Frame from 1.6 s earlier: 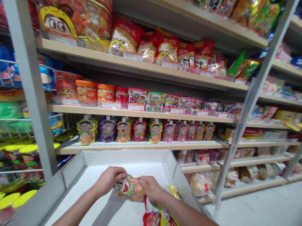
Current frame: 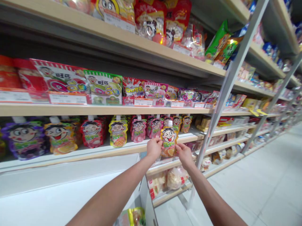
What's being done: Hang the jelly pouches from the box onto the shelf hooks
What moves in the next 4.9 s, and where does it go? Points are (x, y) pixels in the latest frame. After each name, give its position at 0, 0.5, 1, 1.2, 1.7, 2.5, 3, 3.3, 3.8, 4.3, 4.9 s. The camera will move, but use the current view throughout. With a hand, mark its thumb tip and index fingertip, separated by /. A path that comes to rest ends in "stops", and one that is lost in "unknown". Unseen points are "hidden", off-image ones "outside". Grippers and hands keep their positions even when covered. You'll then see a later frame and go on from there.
orange jelly pouch: (168, 140) (181, 128) (177, 125) stops
red jelly pouch: outside outside outside outside outside outside outside (56, 216) (66, 211) (71, 209) (72, 151)
yellow-green jelly pouch: (126, 219) (126, 219) (126, 219) (126, 219) (126, 219) outside hidden hidden hidden hidden hidden
left hand: (162, 142)/(165, 144) (178, 133)/(176, 127) (179, 132)/(178, 128) (176, 135)/(176, 130) (129, 174)/(134, 165) outside (61, 216)/(57, 219) (62, 209)/(63, 216) (60, 206)/(62, 202) (67, 210)/(62, 215) unknown
right hand: (176, 145)/(172, 145) (186, 131)/(184, 131) (182, 130)/(180, 130) (183, 130)/(182, 129) (135, 172)/(129, 164) outside outside/(83, 217) (61, 212)/(66, 208) (81, 199)/(85, 195) unknown

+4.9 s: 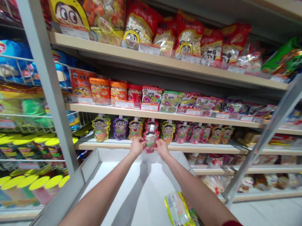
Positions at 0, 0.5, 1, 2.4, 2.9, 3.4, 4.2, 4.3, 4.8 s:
red jelly pouch: (151, 139) (151, 131) stops
yellow-green jelly pouch: (177, 210) (177, 210) (177, 210) (167, 200) (160, 183) (157, 175) (156, 175) (155, 177) (150, 177)

